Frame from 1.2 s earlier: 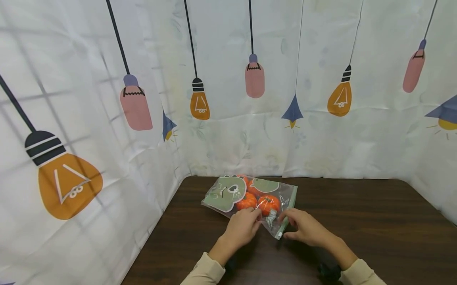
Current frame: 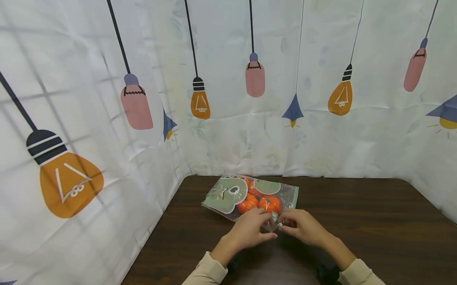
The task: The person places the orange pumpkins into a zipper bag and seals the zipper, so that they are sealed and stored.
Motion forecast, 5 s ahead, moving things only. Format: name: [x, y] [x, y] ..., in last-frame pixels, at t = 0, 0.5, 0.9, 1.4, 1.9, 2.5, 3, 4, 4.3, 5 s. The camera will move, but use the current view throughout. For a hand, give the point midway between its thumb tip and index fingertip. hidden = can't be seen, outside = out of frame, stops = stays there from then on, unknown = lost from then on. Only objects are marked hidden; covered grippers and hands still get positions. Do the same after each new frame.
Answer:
left hand: [268, 235] [270, 230] [269, 228] [268, 226] [268, 225] [268, 225] [269, 226] [270, 228] [271, 230] [272, 235]
right hand: [273, 230] [274, 227] [274, 226] [274, 223] [275, 223] [278, 222] [281, 222] [285, 221] [287, 220] [291, 218]

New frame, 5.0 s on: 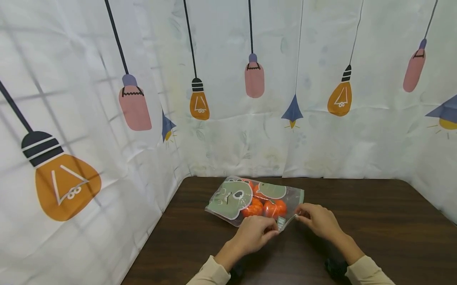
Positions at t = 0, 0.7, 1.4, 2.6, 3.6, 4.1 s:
clear zipper bag with green cartoon print and orange pumpkins inside: [258, 203] [263, 203] [266, 204] [268, 202] stops
left hand: [272, 236] [272, 240] [271, 242] [265, 236] [260, 233] [261, 234]
right hand: [291, 219] [297, 217] [303, 215] [312, 212] [321, 209] [321, 210]

